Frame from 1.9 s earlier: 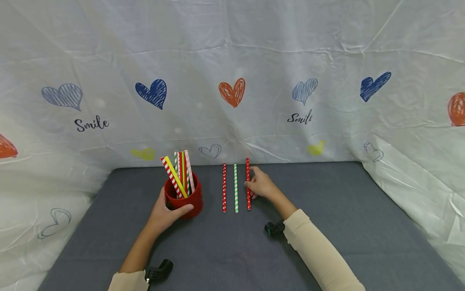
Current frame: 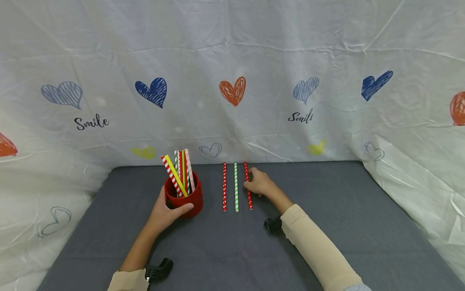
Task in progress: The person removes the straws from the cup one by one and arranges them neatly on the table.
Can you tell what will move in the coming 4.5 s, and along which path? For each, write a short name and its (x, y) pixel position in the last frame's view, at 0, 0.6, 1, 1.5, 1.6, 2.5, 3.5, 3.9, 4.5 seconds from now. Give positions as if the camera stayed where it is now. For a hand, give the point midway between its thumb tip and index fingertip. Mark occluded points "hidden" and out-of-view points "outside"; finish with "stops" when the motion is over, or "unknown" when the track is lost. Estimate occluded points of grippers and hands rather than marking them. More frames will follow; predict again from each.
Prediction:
right hand: (245, 178) (246, 178) (242, 172) (211, 173) (206, 173) (174, 175) (171, 192) (172, 189) (169, 188)

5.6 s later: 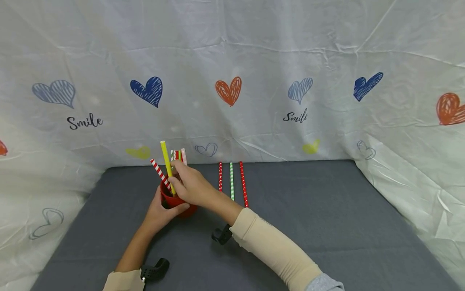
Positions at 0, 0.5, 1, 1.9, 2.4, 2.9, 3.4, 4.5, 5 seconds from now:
yellow straw: (169, 168) (177, 162) (198, 158) (225, 165) (237, 167) (244, 171) (253, 175) (255, 184) (255, 185)
right hand: (166, 175) (173, 164) (193, 157) (221, 165) (233, 164) (242, 163) (250, 167) (252, 177) (252, 177)

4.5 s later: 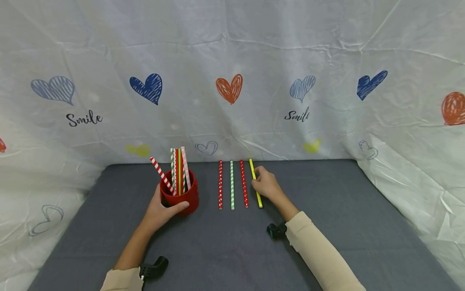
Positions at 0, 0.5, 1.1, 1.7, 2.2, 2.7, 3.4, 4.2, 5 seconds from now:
right hand: (252, 176) (252, 176) (253, 177) (254, 180) (253, 176) (235, 170) (195, 172) (164, 184) (166, 189)

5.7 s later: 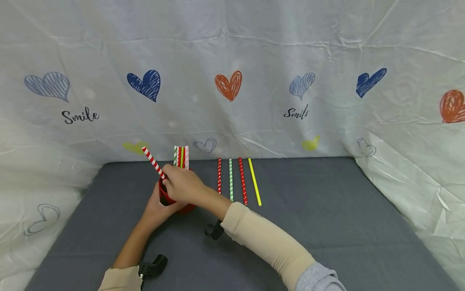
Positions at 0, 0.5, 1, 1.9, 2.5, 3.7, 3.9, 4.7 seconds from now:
red and white striped straw: (160, 171) (163, 166) (169, 162) (187, 152) (204, 159) (241, 171) (245, 172) (267, 177)
right hand: (162, 181) (163, 175) (167, 171) (182, 152) (198, 161) (237, 171) (241, 172) (264, 175)

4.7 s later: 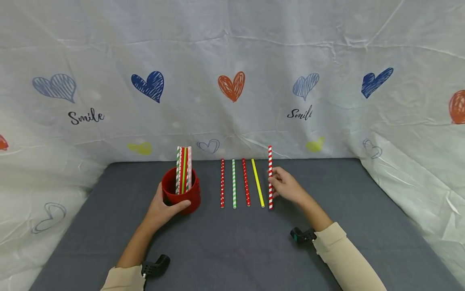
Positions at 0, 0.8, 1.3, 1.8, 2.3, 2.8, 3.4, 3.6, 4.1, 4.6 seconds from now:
right hand: (267, 176) (267, 175) (265, 174) (266, 175) (266, 175) (267, 175) (258, 168) (249, 167) (224, 163) (198, 167)

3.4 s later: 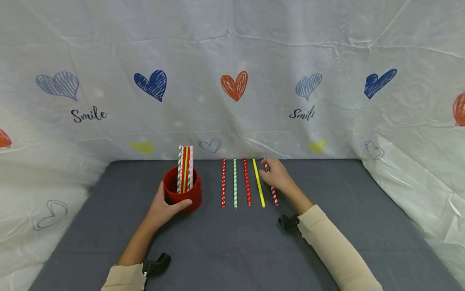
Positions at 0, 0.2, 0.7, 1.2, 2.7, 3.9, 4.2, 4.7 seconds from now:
pale pink straw: (191, 167) (191, 167) (191, 167) (191, 167) (188, 171) (208, 162) (214, 161) (225, 163)
right hand: (259, 168) (250, 167) (226, 163) (200, 166) (186, 174) (208, 157) (217, 155) (229, 155)

